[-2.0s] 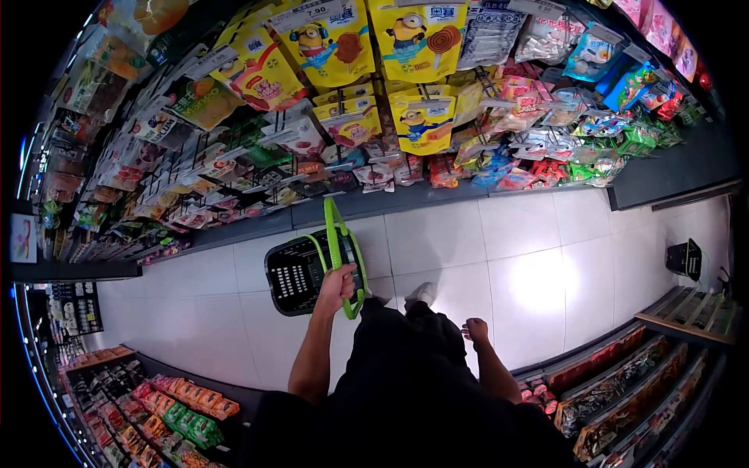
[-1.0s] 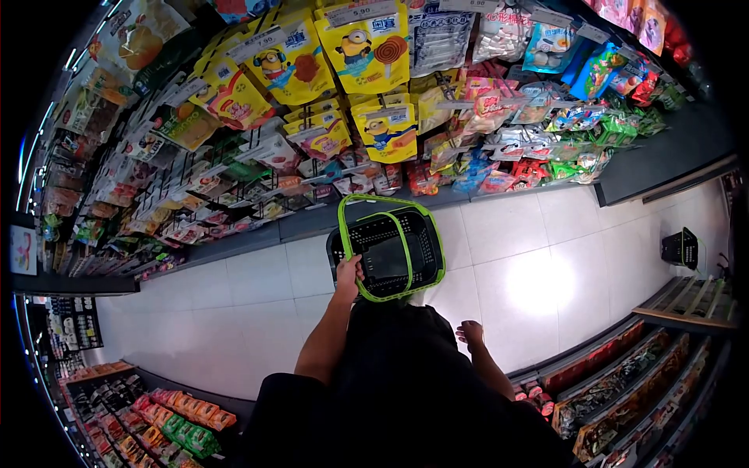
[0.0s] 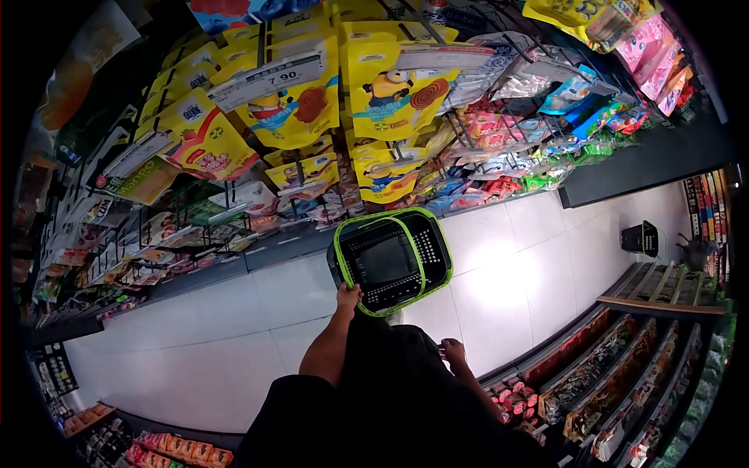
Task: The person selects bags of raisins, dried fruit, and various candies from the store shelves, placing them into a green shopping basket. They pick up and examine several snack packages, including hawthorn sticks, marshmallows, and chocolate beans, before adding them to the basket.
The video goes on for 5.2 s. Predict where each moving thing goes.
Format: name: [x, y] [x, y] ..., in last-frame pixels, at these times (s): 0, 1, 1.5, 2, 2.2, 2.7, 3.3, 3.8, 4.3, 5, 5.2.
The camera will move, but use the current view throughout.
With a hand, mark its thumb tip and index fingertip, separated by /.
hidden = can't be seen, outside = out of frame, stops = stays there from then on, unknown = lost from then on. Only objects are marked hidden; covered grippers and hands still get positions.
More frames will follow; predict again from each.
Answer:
yellow and blue Minion hawthorn strip bags: [387, 174] [387, 174] [387, 174] [390, 173] [390, 183] [397, 213] [390, 295] [380, 278] [374, 266] [388, 266] [383, 266]
left hand: [358, 284]/[354, 281] [349, 285]/[346, 285] [370, 179]/[343, 165] [375, 171]/[373, 167] [376, 174]/[374, 170] [380, 197]/[379, 201] [384, 288]/[381, 284] [370, 320]/[363, 314] [385, 352]/[379, 352] [389, 354]/[384, 351] [388, 350]/[383, 347]
right hand: [443, 341]/[440, 341] [449, 308]/[447, 306] [442, 291]/[441, 289] [426, 221]/[429, 213] [415, 178]/[425, 164] [416, 200]/[415, 197] [407, 293]/[414, 292] [390, 276]/[394, 278] [380, 268]/[383, 266] [402, 273]/[407, 270] [390, 284]/[390, 286]

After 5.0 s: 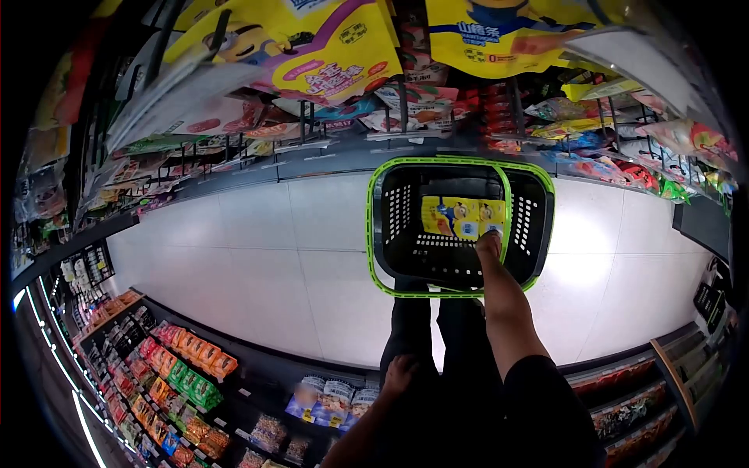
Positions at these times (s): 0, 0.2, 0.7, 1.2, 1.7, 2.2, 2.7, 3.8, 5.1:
yellow and red strawberry hawthorn snack bags: hidden hidden hidden hidden hidden hidden hidden [320, 420] [427, 210]
left hand: [417, 364]/[414, 355] [418, 361]/[414, 353] [401, 346]/[399, 338] [47, 279]/[47, 245] unknown
right hand: [480, 236]/[487, 233] [458, 258]/[457, 259] [498, 304]/[497, 305] [428, 290]/[423, 267] unknown

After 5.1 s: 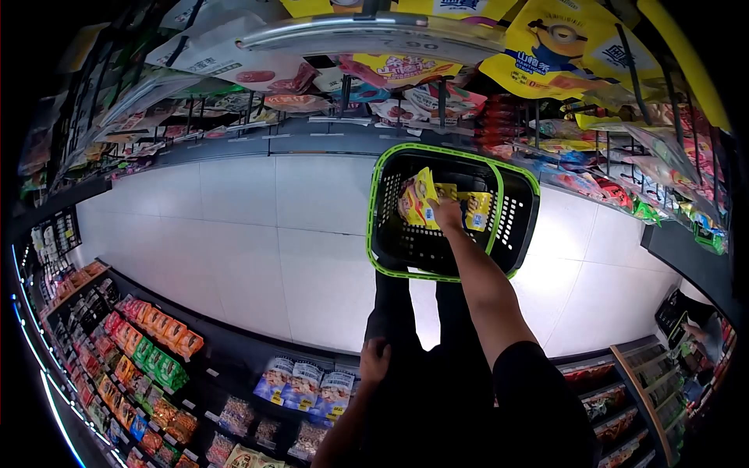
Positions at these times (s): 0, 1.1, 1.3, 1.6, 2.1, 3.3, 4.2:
yellow and red strawberry hawthorn snack bags: [420, 199] [449, 204] stops
left hand: [388, 346]/[382, 339] [377, 311]/[372, 304] [365, 299]/[357, 296] [409, 322]/[407, 324] [503, 350]/[494, 346] [545, 300]/[535, 297] [700, 191]/[690, 140]
right hand: [426, 200]/[437, 204] [496, 311]/[493, 313] [523, 326]/[520, 326] [549, 324]/[546, 320] [579, 352]/[576, 351] [625, 298]/[622, 293] [709, 209]/[713, 188]

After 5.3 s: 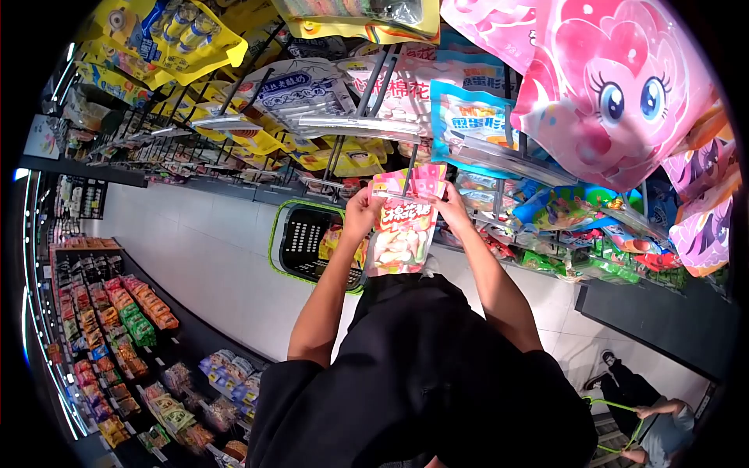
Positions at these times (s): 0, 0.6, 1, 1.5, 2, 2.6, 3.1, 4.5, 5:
pink marshmallow bags: [404, 225] [400, 230] [395, 235] [362, 253] [325, 263] [304, 247] [310, 243] [343, 246] [343, 246]
left hand: [382, 198]/[385, 197] [376, 200]/[378, 201] [365, 206]/[365, 207] [316, 235]/[317, 235] [288, 267]/[286, 265] [281, 251]/[283, 252] [289, 239]/[292, 243] [345, 264]/[345, 266] [434, 240]/[434, 238]
right hand: [425, 197]/[436, 179] [424, 213]/[423, 205] [420, 221]/[419, 226] [371, 231]/[375, 228] [311, 256]/[304, 252] [382, 272]/[387, 268] [416, 285]/[420, 283] [448, 273]/[445, 274] [493, 271]/[490, 270]

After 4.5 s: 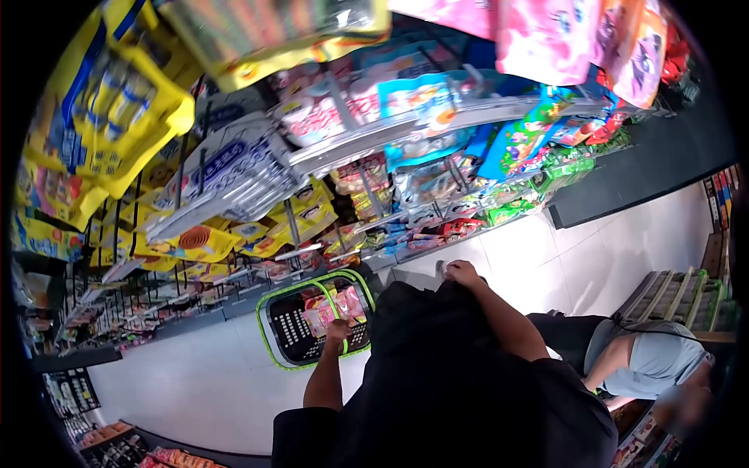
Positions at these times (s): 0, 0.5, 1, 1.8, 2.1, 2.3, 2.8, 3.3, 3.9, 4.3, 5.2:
blue and cream Alpenliebe candy bag: hidden hidden [503, 176] [490, 177] [486, 180] [490, 185] [500, 212] [479, 244] [374, 279] [314, 324] [334, 310]
left hand: [349, 323]/[350, 325] [418, 248]/[417, 247] [495, 202]/[474, 187] [494, 179]/[479, 178] [495, 183]/[480, 182] [500, 187]/[493, 189] [519, 200]/[510, 199] [488, 235]/[484, 231] [366, 298]/[364, 299] [311, 334]/[311, 335] [381, 322]/[384, 324]
right hand: [447, 268]/[444, 272] [480, 241]/[477, 243] [513, 203]/[509, 200] [512, 180]/[513, 166] [515, 181]/[515, 169] [518, 184]/[519, 169] [526, 208]/[518, 199] [497, 239]/[490, 223] [439, 273]/[436, 261] [451, 279]/[453, 275] [467, 287]/[467, 281]

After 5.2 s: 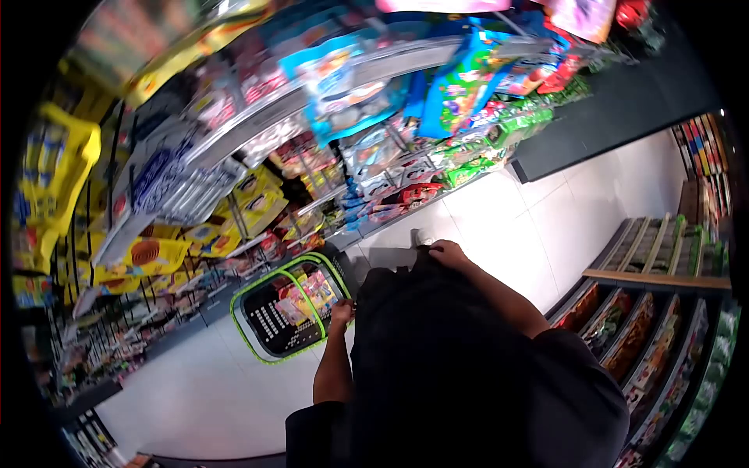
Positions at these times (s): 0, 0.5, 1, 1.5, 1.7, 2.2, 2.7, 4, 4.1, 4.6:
blue and cream Alpenliebe candy bag: [301, 296] [301, 296] [301, 296] [301, 296] [301, 296] [301, 296] [301, 296] [309, 301] [306, 301] [321, 296]
pink and blue Alpenliebe candy bag: [479, 119] [479, 119] [480, 120] [503, 150] [505, 165] [459, 209] [351, 268] [300, 284] stops
left hand: [350, 300]/[354, 302] [430, 195]/[423, 187] [486, 130]/[467, 116] [495, 145]/[487, 147] [504, 161]/[493, 163] [447, 216]/[441, 212] [344, 285]/[343, 284] [321, 304]/[317, 306] [316, 303]/[310, 308] [339, 302]/[329, 299]
right hand: [430, 253]/[430, 247] [495, 159]/[497, 151] [502, 119]/[506, 104] [519, 131]/[513, 130] [517, 146]/[511, 144] [470, 196]/[464, 197] [415, 247]/[412, 241] [443, 256]/[444, 250] [443, 257]/[443, 252] [451, 251]/[450, 248]

